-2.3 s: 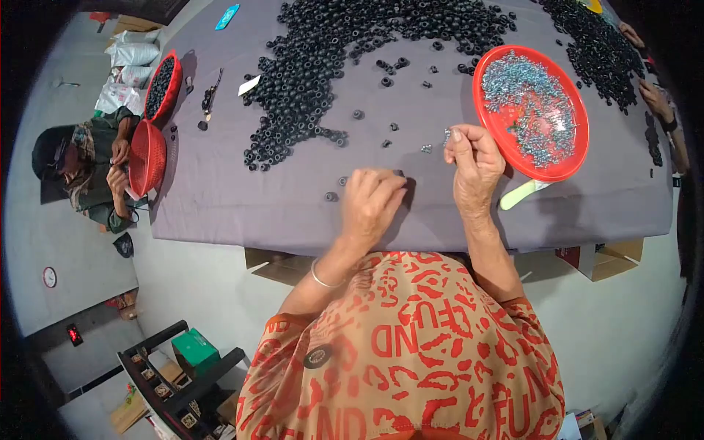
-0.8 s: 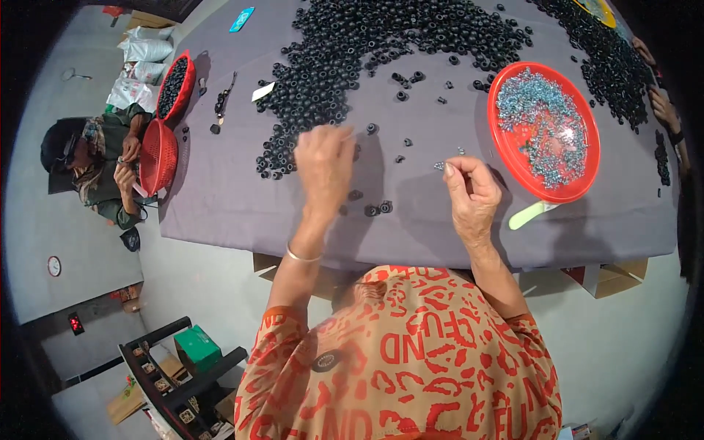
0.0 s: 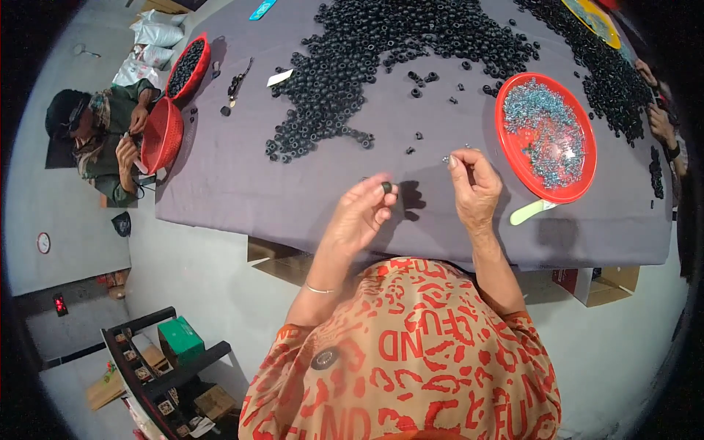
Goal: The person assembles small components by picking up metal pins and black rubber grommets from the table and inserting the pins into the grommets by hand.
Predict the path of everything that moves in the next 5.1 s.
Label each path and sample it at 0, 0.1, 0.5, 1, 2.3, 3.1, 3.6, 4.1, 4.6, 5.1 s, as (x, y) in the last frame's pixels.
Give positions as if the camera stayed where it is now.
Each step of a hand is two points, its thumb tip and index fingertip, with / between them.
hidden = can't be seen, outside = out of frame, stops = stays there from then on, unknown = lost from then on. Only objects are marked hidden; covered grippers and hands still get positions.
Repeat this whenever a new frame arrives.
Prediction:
black rubber grommet: (386, 187) (388, 196) (396, 225) (393, 233) (378, 229) (385, 213) (397, 230) (400, 234) (399, 234) (398, 242)
small black plug: (409, 150) (409, 150) (409, 150) (409, 150) (409, 150) (407, 205) (420, 228) (422, 232) (414, 239) (410, 244)
small metal pin: (445, 158) (441, 162) (407, 219) (399, 230) hidden hidden hidden hidden hidden hidden
left hand: (376, 187)/(384, 177) (379, 198)/(389, 185) (381, 225)/(391, 212) (384, 232)/(390, 211) (372, 226)/(381, 231) (375, 211)/(387, 211) (386, 223)/(397, 231) (387, 228)/(400, 232) (386, 227)/(400, 231) (390, 237)/(404, 236)
right hand: (453, 159)/(454, 158) (447, 165)/(447, 162) (415, 221)/(416, 215) (405, 236)/(403, 230) (425, 156)/(421, 148) (410, 210)/(406, 197) (423, 237)/(424, 219) (430, 242)/(428, 227) (421, 241)/(424, 233) (419, 247)/(423, 242)

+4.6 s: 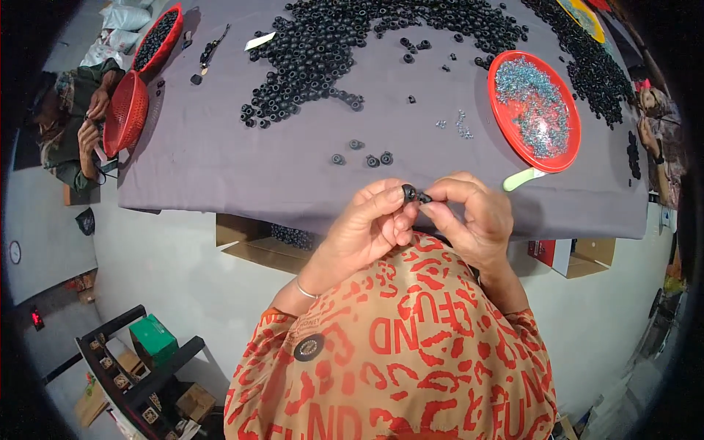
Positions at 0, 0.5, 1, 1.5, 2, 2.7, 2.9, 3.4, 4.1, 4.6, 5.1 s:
black rubber grommet: (408, 192) (407, 201) (403, 210) (403, 242) (391, 234) (403, 188) (406, 174) (413, 141) (424, 148) (392, 151) (361, 155)
small black plug: (424, 198) (418, 205) (412, 214) (409, 242) hidden hidden hidden hidden hidden hidden hidden
left hand: (391, 187)/(406, 192) (397, 197)/(409, 197) (394, 208)/(399, 206) (400, 242)/(407, 245) (383, 229)/(399, 236) (359, 167)/(354, 155) (366, 166)/(360, 151) (406, 143)/(414, 147) (417, 149)/(412, 152) (355, 117)/(348, 109) (365, 115)/(355, 104)
right hand: (429, 201)/(437, 191) (425, 208)/(435, 201) (417, 216)/(424, 211) (413, 257)/(399, 234) (394, 237)/(399, 230) (448, 128)/(446, 117) (446, 129)/(445, 121) (420, 145)/(416, 144) (434, 139)/(434, 133) (431, 150)/(438, 145) (432, 150)/(438, 143)

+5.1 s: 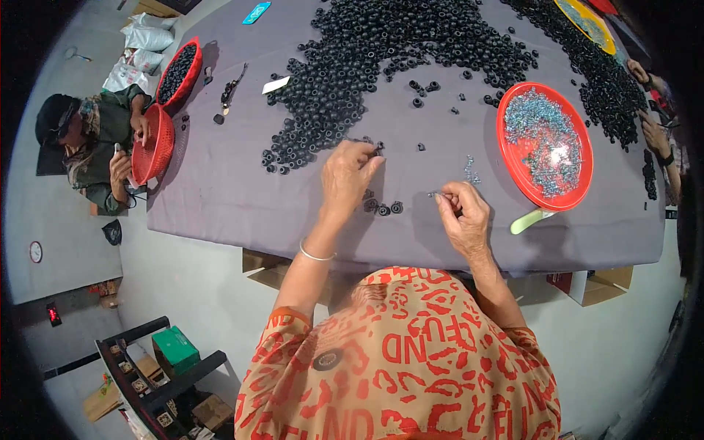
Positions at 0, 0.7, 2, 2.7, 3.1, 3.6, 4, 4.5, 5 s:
black rubber grommet: (373, 151) (378, 195) (397, 232) (405, 276) (403, 283) (376, 256) (373, 246) (374, 250) (362, 240)
small metal pin: (433, 195) (434, 195) (407, 235) hidden hidden hidden hidden hidden hidden
left hand: (378, 161)/(368, 151) (370, 194)/(383, 184) (386, 232)/(393, 213) (398, 269)/(408, 256) (400, 277)/(407, 281) (375, 247)/(383, 258) (370, 243)/(382, 246) (371, 246)/(382, 251) (363, 237)/(372, 241)
right hand: (441, 197)/(446, 190) (443, 195)/(448, 189) (416, 234)/(419, 230) (412, 282)/(409, 268) (407, 291)/(407, 278) (441, 201)/(442, 194) (440, 194)/(440, 190) (445, 197)/(443, 189) (431, 150)/(431, 139)

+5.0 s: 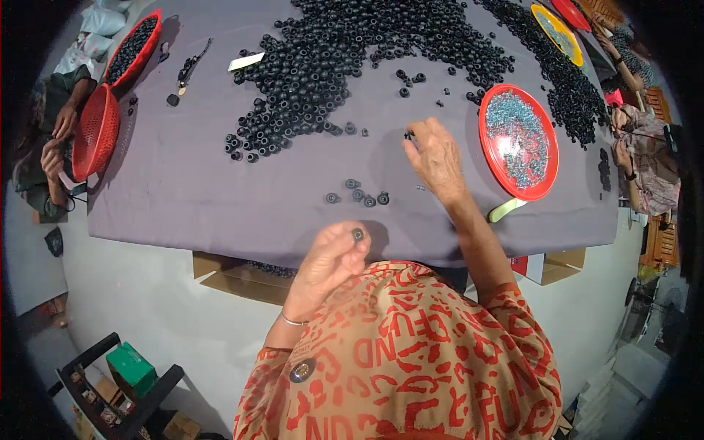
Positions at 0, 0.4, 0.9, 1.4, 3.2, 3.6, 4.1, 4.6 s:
black rubber grommet: (357, 234) (365, 228) (396, 228) (411, 247) (400, 297) (359, 216) (332, 187) (332, 187)
small black plug: (408, 135) (410, 158) (427, 216) (423, 247) (404, 296) (393, 265) (381, 233) (381, 233)
left hand: (351, 232)/(360, 235) (357, 226)/(364, 231) (382, 224)/(391, 229) (395, 241)/(406, 245) (395, 282)/(397, 290) (353, 220)/(348, 218) (315, 188)/(308, 175) (287, 229)/(283, 223)
right hand: (412, 141)/(413, 130) (408, 167)/(409, 155) (427, 223)/(429, 209) (425, 249)/(437, 242) (395, 299)/(406, 284) (398, 220)/(399, 201) (415, 197)/(413, 186) (375, 230)/(374, 221)

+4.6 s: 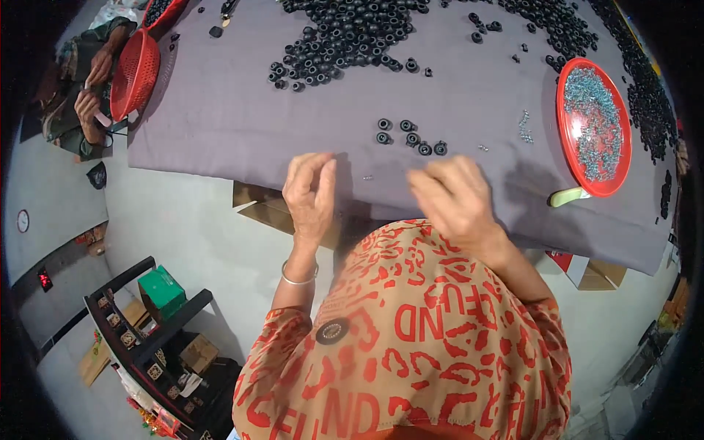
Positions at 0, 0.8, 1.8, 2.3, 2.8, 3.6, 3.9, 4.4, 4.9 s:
black rubber grommet: (384, 124) (384, 115) (443, 211) (440, 262) (406, 214) (433, 218) (435, 218) (435, 220) (436, 227)
small black plug: (434, 187) (434, 187) (434, 187) (434, 187) (433, 186) (452, 216) (452, 224) (448, 227) (443, 231)
small metal pin: (368, 177) hidden (445, 210) hidden hidden hidden hidden hidden hidden
left hand: (330, 165)/(326, 158) (381, 121)/(374, 108) (428, 204)/(435, 194) (433, 257)/(438, 252) (398, 209)/(407, 214) (419, 210)/(436, 210) (423, 210)/(438, 209) (423, 212)/(439, 214) (425, 220)/(440, 220)
right hand: (428, 182)/(428, 172) (452, 174)/(454, 170) (451, 214)/(457, 211) (439, 267)/(444, 255) (441, 193)/(442, 184) (457, 223)/(459, 215) (456, 225)/(464, 218) (455, 228)/(461, 220) (447, 228)/(457, 225)

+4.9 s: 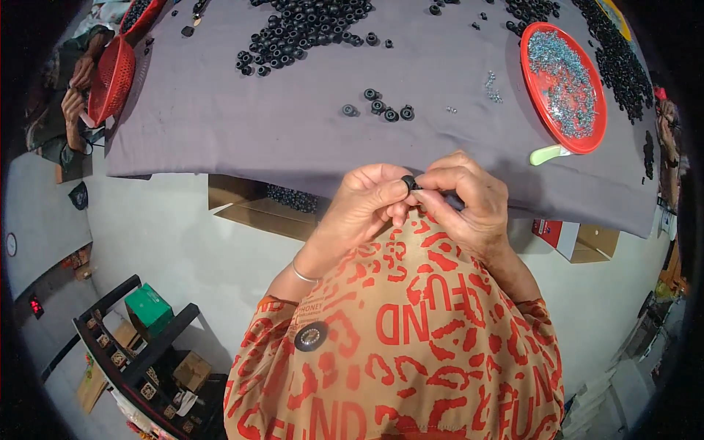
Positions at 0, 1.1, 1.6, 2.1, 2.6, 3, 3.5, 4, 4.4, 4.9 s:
black rubber grommet: (408, 183) (411, 219) (380, 134) (381, 124) (382, 115) stops
black rubber grommet: (372, 38) (372, 38) (372, 38) (372, 38) (372, 36) (394, 102) (410, 153) (408, 185) (396, 147) (395, 141)
small metal pin: (451, 109) (451, 109) hidden hidden hidden (452, 105) (418, 156) hidden hidden hidden
left hand: (397, 181)/(413, 182) (405, 220)/(414, 220) (384, 150)/(377, 140) (366, 105)/(358, 88) (369, 45)/(366, 38) (380, 99)/(392, 94) (397, 150)/(413, 154) (394, 173)/(405, 179) (389, 149)/(397, 152) (387, 141)/(397, 144)
right hand: (422, 188)/(430, 179) (413, 230)/(410, 217) (442, 134)/(446, 119) (462, 116)/(464, 108) (463, 112)/(466, 106) (458, 115)/(459, 103) (425, 157)/(425, 149) (429, 176)/(434, 173) (435, 126)/(434, 114) (463, 113)/(461, 100)

